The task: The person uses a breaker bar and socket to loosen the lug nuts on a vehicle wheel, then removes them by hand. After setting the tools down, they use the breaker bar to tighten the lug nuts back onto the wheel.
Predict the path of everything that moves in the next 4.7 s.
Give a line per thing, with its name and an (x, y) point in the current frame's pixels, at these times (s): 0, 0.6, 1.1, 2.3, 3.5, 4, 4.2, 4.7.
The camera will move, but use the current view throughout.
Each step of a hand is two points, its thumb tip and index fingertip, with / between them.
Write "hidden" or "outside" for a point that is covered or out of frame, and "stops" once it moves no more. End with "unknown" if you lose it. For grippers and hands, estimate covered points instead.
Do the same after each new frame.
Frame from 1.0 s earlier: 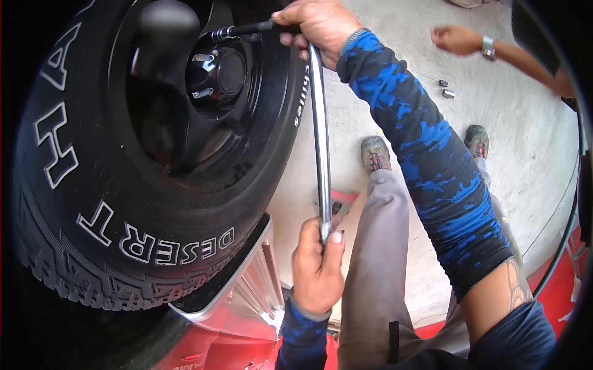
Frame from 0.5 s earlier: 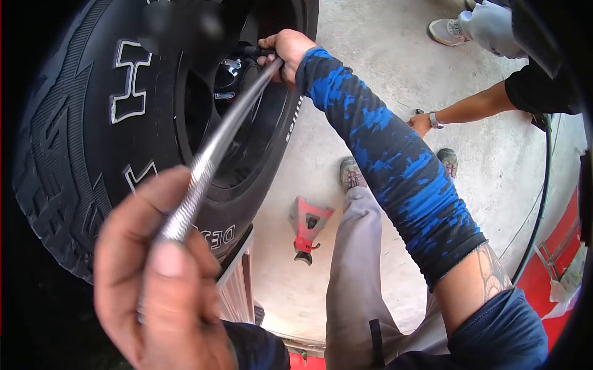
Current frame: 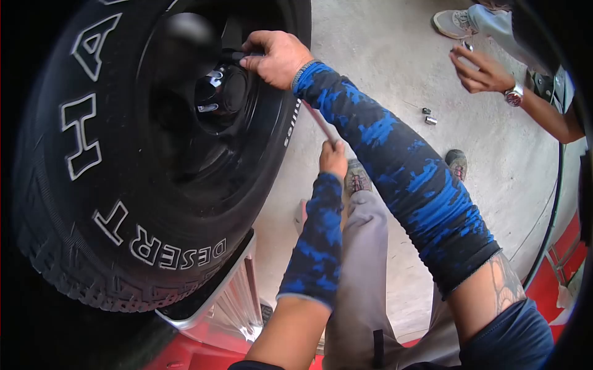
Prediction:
chrome breaker bar with socket extension: (322, 122) (293, 154) (240, 132) (420, 7) (337, 134) (344, 126) (369, 115) (451, 120)
left hand: (336, 148)/(332, 146) (307, 237)/(298, 226) (183, 182)/(181, 160) outside/(455, 3) (353, 176)/(363, 187) (356, 139)/(364, 150) (380, 131)/(383, 143) (447, 139)/(440, 143)
right hand: (245, 56)/(250, 48) (262, 55)/(264, 60) (258, 54)/(258, 63) (438, 202)/(439, 190) (438, 201)/(439, 187) (432, 209)/(433, 194) (433, 212)/(434, 198) (450, 209)/(449, 200)

